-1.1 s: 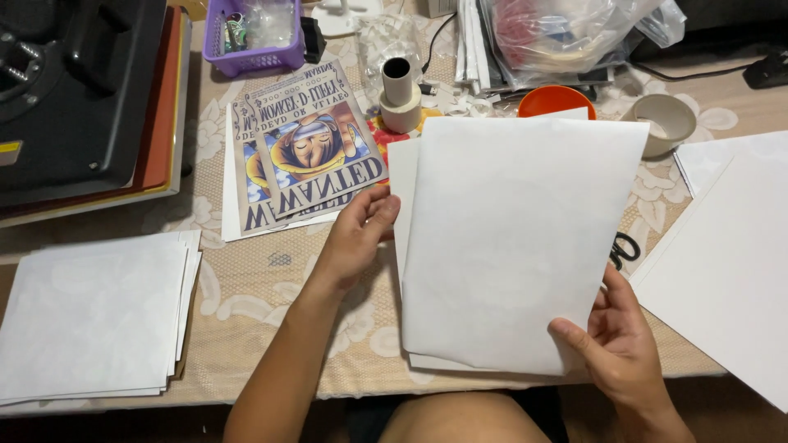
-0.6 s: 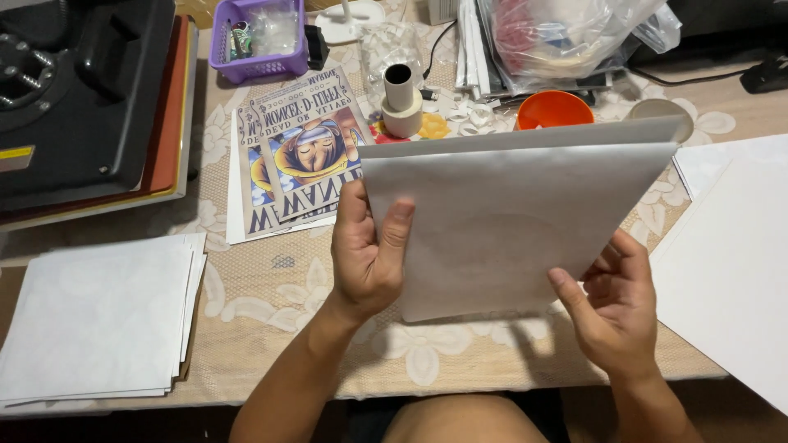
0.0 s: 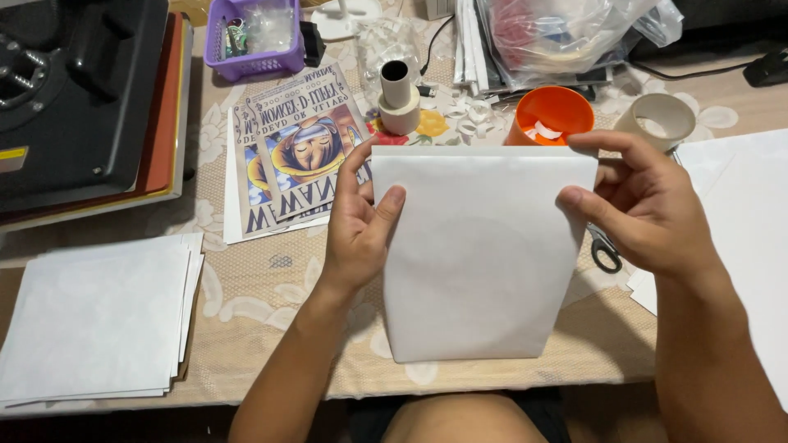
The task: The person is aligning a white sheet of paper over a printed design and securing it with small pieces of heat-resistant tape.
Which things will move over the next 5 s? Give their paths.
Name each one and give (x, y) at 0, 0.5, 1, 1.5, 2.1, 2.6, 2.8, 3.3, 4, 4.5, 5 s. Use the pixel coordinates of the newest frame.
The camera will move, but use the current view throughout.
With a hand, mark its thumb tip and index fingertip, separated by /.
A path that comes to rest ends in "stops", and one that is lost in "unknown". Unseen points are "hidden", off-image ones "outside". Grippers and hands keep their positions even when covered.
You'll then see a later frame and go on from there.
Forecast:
stack of white paper sheets: (478, 252) (478, 251) (492, 258) (482, 253) (450, 242) (452, 253) (455, 253) (453, 260) (454, 274) (456, 275) (459, 280)
left hand: (398, 192)/(374, 143) (382, 167)/(376, 152) (399, 190)/(394, 157) (389, 183)/(391, 157) (358, 163)/(358, 152) (370, 168)/(368, 166) (371, 169)/(369, 168) (375, 172)/(378, 166) (389, 184)/(392, 178) (394, 188)/(395, 180) (397, 198)/(392, 184)
right hand: (570, 193)/(573, 140) (572, 183)/(574, 142) (608, 157)/(612, 134) (580, 170)/(587, 129) (511, 345)/(539, 266) (513, 349)/(534, 290) (516, 349)/(536, 296) (507, 357)/(537, 306) (520, 368)/(538, 347) (567, 136)/(555, 136) (549, 122)/(557, 134)

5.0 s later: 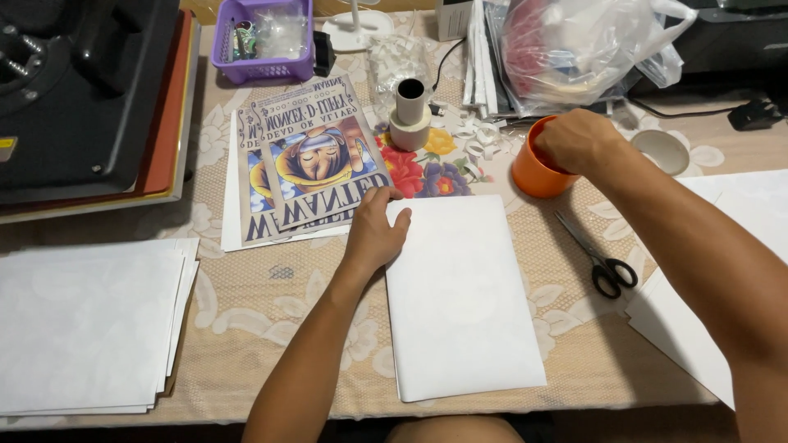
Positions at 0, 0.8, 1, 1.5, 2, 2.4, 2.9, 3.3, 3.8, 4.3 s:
small piece of tape: hidden (562, 124) (509, 180) (470, 225) (462, 237) (458, 237) (513, 194) (491, 209) (546, 158) (544, 160)
left hand: (405, 211)/(401, 197) (407, 209)/(403, 199) (407, 208)/(403, 198) (419, 209)/(417, 204) (458, 239)/(461, 242) (455, 234)/(458, 235) (434, 221)/(434, 225) (454, 127)/(457, 131) (436, 244)/(421, 210) (433, 257)/(416, 201)
right hand: (553, 146)/(559, 158) (581, 122)/(580, 123) (514, 180)/(520, 175) (475, 217)/(473, 219) (480, 230)/(471, 239) (463, 242)/(463, 232) (524, 190)/(507, 204) (510, 197)/(490, 211) (552, 171)/(510, 193) (550, 169)/(506, 193)

